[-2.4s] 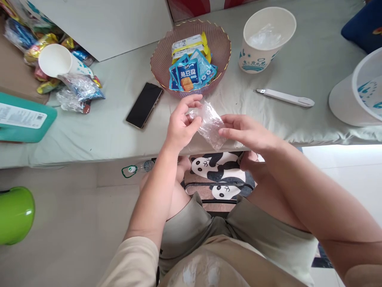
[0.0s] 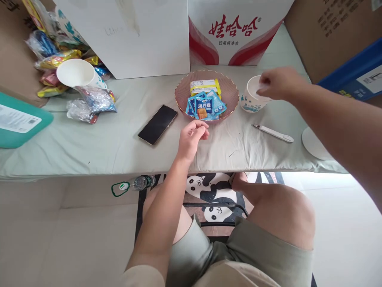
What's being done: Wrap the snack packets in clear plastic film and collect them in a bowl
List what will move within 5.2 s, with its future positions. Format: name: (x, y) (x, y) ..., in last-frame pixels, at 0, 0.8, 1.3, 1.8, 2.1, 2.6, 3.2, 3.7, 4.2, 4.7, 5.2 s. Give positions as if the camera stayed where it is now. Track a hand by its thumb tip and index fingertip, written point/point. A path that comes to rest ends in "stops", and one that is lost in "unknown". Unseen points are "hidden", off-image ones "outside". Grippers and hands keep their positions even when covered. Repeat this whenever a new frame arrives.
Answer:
clear plastic film: (97, 98) (97, 98) (96, 101) (148, 127) (192, 149) (232, 140) (230, 138) (225, 136) (221, 139) (229, 143) (228, 144)
blue snack packet: (100, 102) (100, 102) (128, 116) (164, 135) (191, 149) (234, 148) (231, 147) (228, 146) (225, 146) (224, 149) (220, 150)
white utility knife: (273, 133) (273, 133) (273, 133) (273, 133) (273, 133) (273, 130) (250, 148) (241, 158) (262, 139) (272, 137) (272, 137)
left hand: (206, 126)/(207, 129) (134, 121)/(147, 127) (125, 131)/(124, 137) (126, 124)/(134, 124) (197, 152)/(196, 133) (230, 139)/(222, 119) (232, 139)/(221, 130) (229, 140)/(215, 125) (215, 135)/(210, 126) (241, 155)/(224, 130) (225, 146)/(219, 129)

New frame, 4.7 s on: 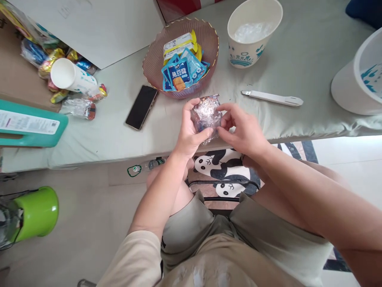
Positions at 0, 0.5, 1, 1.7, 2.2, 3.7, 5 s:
clear plastic film: (207, 116) (207, 117) (220, 119) (204, 120) (206, 119) (213, 139) (200, 137)
blue snack packet: (205, 124) (203, 126) (202, 126) (203, 127) (215, 120) (215, 127) (215, 127)
brown snack packet: (207, 104) (204, 105) (200, 108) (206, 112) (214, 107) (202, 106) (202, 106)
left hand: (215, 129)/(199, 100) (201, 120)/(195, 100) (196, 115)/(190, 99) (191, 113)/(190, 119) (169, 115)/(164, 117) (193, 164)/(186, 165) (166, 110)/(170, 120)
right hand: (219, 131)/(213, 115) (226, 124)/(220, 126) (260, 101)/(258, 98) (226, 123)/(219, 122) (252, 110)/(245, 103) (247, 137)/(242, 133) (225, 114)/(221, 101)

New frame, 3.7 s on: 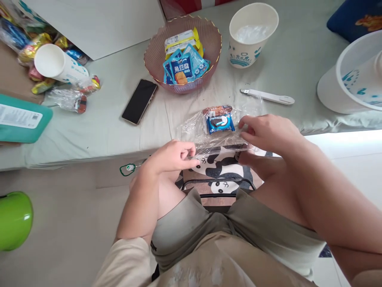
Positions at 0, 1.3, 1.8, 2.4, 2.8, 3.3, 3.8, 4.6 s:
clear plastic film: (216, 132) (202, 130) (205, 122) (201, 118) stops
blue snack packet: (220, 124) (220, 124) (220, 124) (220, 117) (230, 79) (182, 72) stops
brown snack packet: (217, 112) (217, 112) (217, 112) (205, 102) (209, 104) (207, 103) (237, 81) (175, 49)
left hand: (193, 158)/(187, 159) (166, 105)/(170, 114) (185, 111)/(183, 112) (194, 121)/(196, 110) (202, 118)/(200, 98) (202, 113)/(196, 102) (203, 119)/(197, 96) (210, 127)/(206, 97)
right hand: (246, 132)/(240, 129) (225, 110)/(220, 98) (220, 112)/(215, 100) (217, 128)/(210, 110) (216, 93)/(217, 66) (211, 112)/(210, 94) (237, 90)/(233, 82) (245, 108)/(254, 98)

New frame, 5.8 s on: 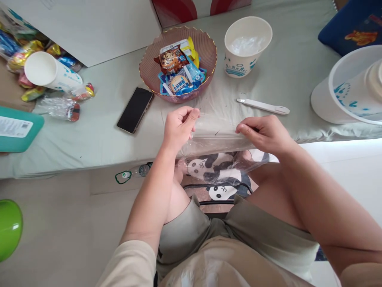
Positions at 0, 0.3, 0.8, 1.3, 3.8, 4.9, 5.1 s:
clear plastic film: (216, 142) (213, 142) (203, 134) (204, 127) (198, 122) (196, 128) (198, 124)
left hand: (201, 106)/(198, 119) (195, 111)/(193, 119) (171, 108)/(167, 118) (165, 103)/(162, 115) (153, 120)/(153, 105) (163, 115)/(162, 119) (159, 109)/(160, 117)
right hand: (237, 128)/(240, 137) (238, 120)/(237, 129) (237, 132)/(242, 128) (239, 110)/(245, 108) unknown

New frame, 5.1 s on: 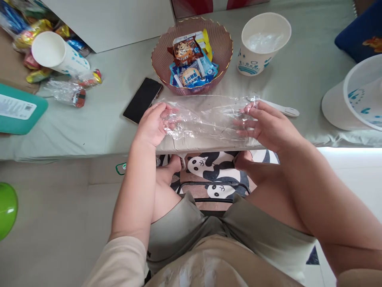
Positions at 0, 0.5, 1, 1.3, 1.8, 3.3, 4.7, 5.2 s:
clear plastic film: (208, 118) (207, 118) (209, 116) (208, 115) (211, 121) (209, 133) (209, 132) (209, 121)
left hand: (168, 101)/(168, 110) (167, 93)/(173, 106) (166, 96)/(171, 109) (171, 109)/(170, 111) (169, 116)/(164, 127) (171, 102)/(171, 110) (169, 108)/(168, 111) (176, 114)/(175, 119)
right hand: (242, 112)/(245, 115) (240, 123)/(242, 118) unknown

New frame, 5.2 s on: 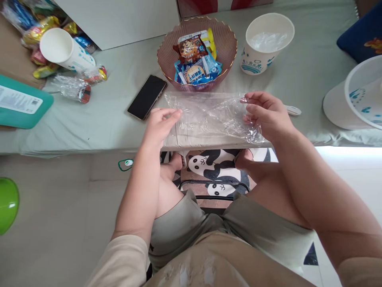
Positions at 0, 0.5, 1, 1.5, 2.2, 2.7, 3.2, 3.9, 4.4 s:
clear plastic film: (212, 117) (214, 118) (223, 117) (216, 112) (214, 133) (221, 131) (223, 133) (221, 141) (217, 118)
left hand: (180, 110)/(178, 115) (178, 113)/(176, 112) (192, 124)/(196, 110) (191, 126)/(195, 113) (204, 132)/(205, 108) (202, 130)/(204, 111) (207, 135)/(206, 119) (202, 144)/(208, 127) (211, 120)/(194, 81)
right hand: (242, 108)/(244, 99) (242, 110)/(244, 99) (250, 108)/(254, 90) (230, 127)/(221, 125) (233, 129)/(230, 140) (244, 117)/(241, 103) (239, 125)/(235, 103) (242, 134)/(237, 125) (231, 122)/(243, 86)

